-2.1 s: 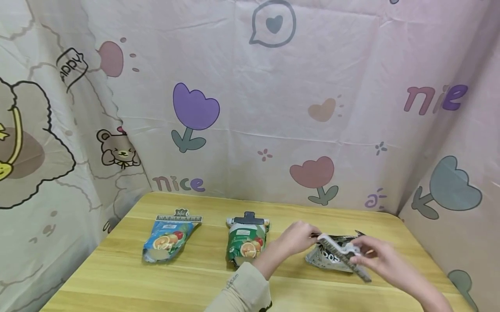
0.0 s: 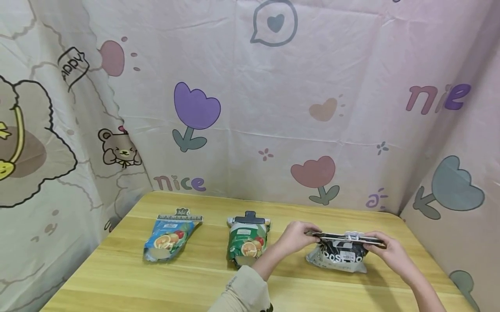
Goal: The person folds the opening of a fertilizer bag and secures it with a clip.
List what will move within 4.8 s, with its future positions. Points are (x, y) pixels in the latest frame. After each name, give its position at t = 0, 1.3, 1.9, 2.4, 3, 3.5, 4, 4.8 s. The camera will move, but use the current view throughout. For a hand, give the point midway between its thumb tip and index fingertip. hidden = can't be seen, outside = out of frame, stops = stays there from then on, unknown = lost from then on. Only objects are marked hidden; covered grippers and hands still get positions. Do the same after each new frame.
black and white fertilizer bag: (340, 256) (340, 254) (339, 247) (336, 243) (334, 243) (334, 243) (332, 242) hidden
silver crown-shaped metal clip: (350, 237) (350, 235) (345, 226) (339, 220) (331, 221) (331, 221) (329, 221) hidden
left hand: (318, 239) (314, 234) (316, 257) (313, 258) (311, 262) (312, 255) (313, 253) unknown
right hand: (360, 244) (364, 243) (361, 234) (354, 230) (353, 235) (351, 244) (350, 246) unknown

